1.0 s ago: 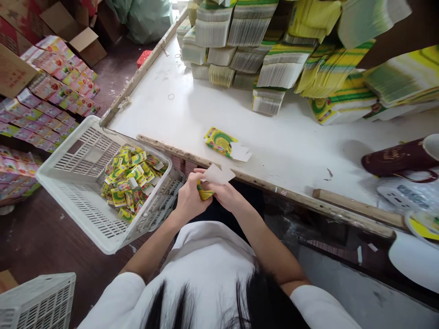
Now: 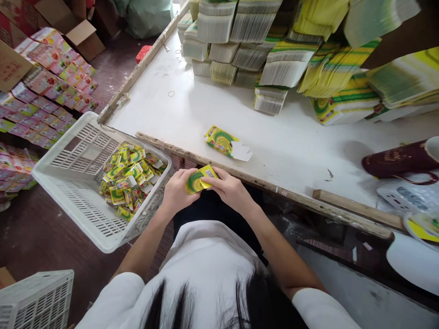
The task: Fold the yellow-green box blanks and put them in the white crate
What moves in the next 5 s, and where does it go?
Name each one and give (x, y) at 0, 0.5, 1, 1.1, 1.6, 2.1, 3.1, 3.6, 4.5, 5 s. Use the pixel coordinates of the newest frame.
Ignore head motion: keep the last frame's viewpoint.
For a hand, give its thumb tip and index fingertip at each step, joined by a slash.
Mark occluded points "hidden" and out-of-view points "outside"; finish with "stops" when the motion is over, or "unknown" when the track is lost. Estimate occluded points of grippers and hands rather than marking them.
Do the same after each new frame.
yellow-green box blank: (200, 179) (201, 180) (198, 170) (200, 173) (198, 174) hidden hidden hidden hidden hidden
yellow-green box blank: (224, 143) (224, 143) (224, 143) (224, 143) (224, 143) (223, 139) (194, 170) (202, 175) (199, 184) (200, 179)
left hand: (198, 189)/(198, 171) (198, 190)/(199, 172) (192, 173)/(183, 163) (195, 174)/(187, 166) (194, 176)/(191, 167) unknown
right hand: (209, 185)/(199, 180) (209, 188)/(199, 183) (211, 177)/(203, 170) (211, 179)/(203, 174) (209, 178)/(208, 158) (229, 151)/(230, 141) (206, 173)/(208, 174) (220, 180)/(225, 167) (202, 193)/(199, 166) (211, 184)/(203, 180)

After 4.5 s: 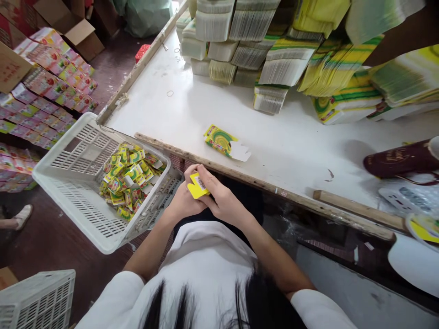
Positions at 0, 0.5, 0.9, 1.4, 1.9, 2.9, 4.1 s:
yellow-green box blank: (224, 143) (224, 143) (224, 143) (220, 141) (183, 172) (200, 180) (196, 182)
left hand: (208, 196)/(207, 176) (201, 191)/(197, 173) (201, 188)/(198, 170) (152, 176)/(129, 163) (185, 167)/(192, 161) (205, 194)/(199, 170) (198, 190)/(194, 174)
right hand: (200, 195)/(197, 168) (209, 186)/(201, 181) (205, 184)/(202, 172) (224, 153)/(228, 140) (196, 191)/(201, 169) (211, 184)/(215, 163) (199, 190)/(202, 164)

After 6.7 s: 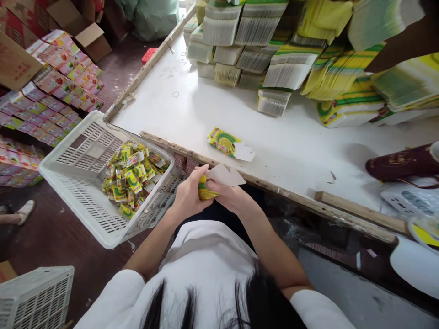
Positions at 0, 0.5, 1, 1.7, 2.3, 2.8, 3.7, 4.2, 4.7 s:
yellow-green box blank: (209, 186) (202, 180) (204, 179) (203, 175) hidden hidden hidden hidden hidden
yellow-green box blank: (228, 143) (228, 143) (228, 143) (228, 143) (223, 142) (176, 172) (201, 180) (208, 187) (203, 180)
left hand: (211, 193)/(205, 169) (209, 190)/(201, 164) (203, 190)/(201, 171) (199, 187)/(200, 169) (155, 176)/(142, 165) (175, 164)/(189, 160) (208, 196)/(201, 172) (210, 195)/(207, 179) (202, 190)/(198, 173)
right hand: (210, 180)/(201, 163) (206, 185)/(196, 172) (210, 187)/(204, 180) (202, 185)/(203, 166) (231, 151)/(232, 142) (186, 199)/(193, 176) (208, 187)/(207, 175) (207, 182)/(202, 165) (210, 183)/(204, 167)

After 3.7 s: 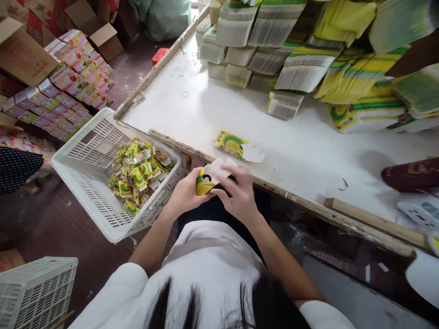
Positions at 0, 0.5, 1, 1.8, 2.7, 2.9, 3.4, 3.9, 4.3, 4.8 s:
yellow-green box blank: (208, 178) (214, 186) (209, 179) (210, 175) hidden hidden hidden hidden hidden hidden
yellow-green box blank: (235, 146) (235, 146) (235, 146) (235, 146) (214, 151) (188, 166) (203, 167) (213, 177) (214, 181) (207, 179)
left hand: (214, 195)/(207, 171) (215, 194)/(213, 179) (207, 189)/(204, 172) (208, 188)/(208, 169) (207, 175)/(202, 159) (183, 156)/(198, 152) (189, 169)/(188, 158) (214, 189)/(209, 166) (215, 190)/(213, 167) (211, 190)/(209, 170)
right hand: (214, 186)/(214, 174) (214, 181)/(209, 164) (216, 182)/(211, 166) (218, 187)/(213, 173) (220, 168)/(227, 151) (196, 191)/(202, 172) (216, 172)/(214, 172) (225, 171)/(222, 152) (217, 175)/(204, 164) (213, 181)/(204, 166)

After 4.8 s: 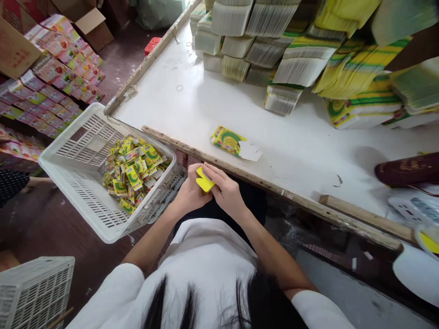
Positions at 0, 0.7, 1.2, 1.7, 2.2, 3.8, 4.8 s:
yellow-green box blank: (204, 179) (206, 176) (209, 176) (206, 176) (167, 162) hidden hidden
yellow-green box blank: (232, 143) (232, 143) (232, 143) (232, 143) (232, 143) (206, 176) (212, 195)
left hand: (209, 190)/(206, 169) (206, 186)/(205, 166) (209, 188)/(205, 166) (198, 175)/(188, 164) (162, 166)/(154, 158) (194, 183)/(184, 146) (221, 201)/(219, 181)
right hand: (210, 181)/(201, 166) (213, 181)/(205, 176) (214, 185)/(209, 179) (216, 187)/(210, 179) (220, 164)/(227, 142) (223, 178)/(215, 172) (215, 180)/(207, 173)

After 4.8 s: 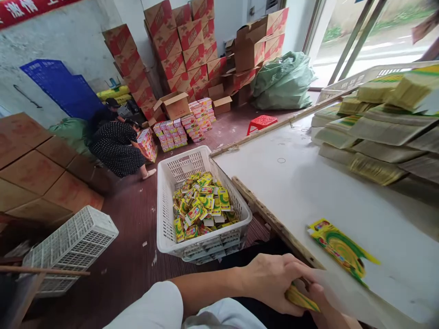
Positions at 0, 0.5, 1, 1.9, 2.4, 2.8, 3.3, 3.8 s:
yellow-green box blank: (302, 296) (300, 274) (298, 277) (216, 192) hidden hidden hidden hidden
yellow-green box blank: (345, 250) (345, 250) (345, 250) (351, 246) (343, 242) (273, 244) (317, 274) (292, 253)
left hand: (312, 318)/(319, 286) (296, 298)/(297, 259) (290, 295)/(305, 265) (229, 209)/(217, 186) (317, 286)/(308, 247) (267, 232)/(282, 234) (296, 274)/(281, 217) (302, 284)/(293, 230)
right hand: (313, 281)/(296, 260) (312, 283)/(317, 256) (317, 298)/(304, 278) (370, 270)/(379, 259) (334, 260)/(361, 262) (277, 273)/(285, 255) (343, 295)/(324, 275) (318, 285)/(351, 271)

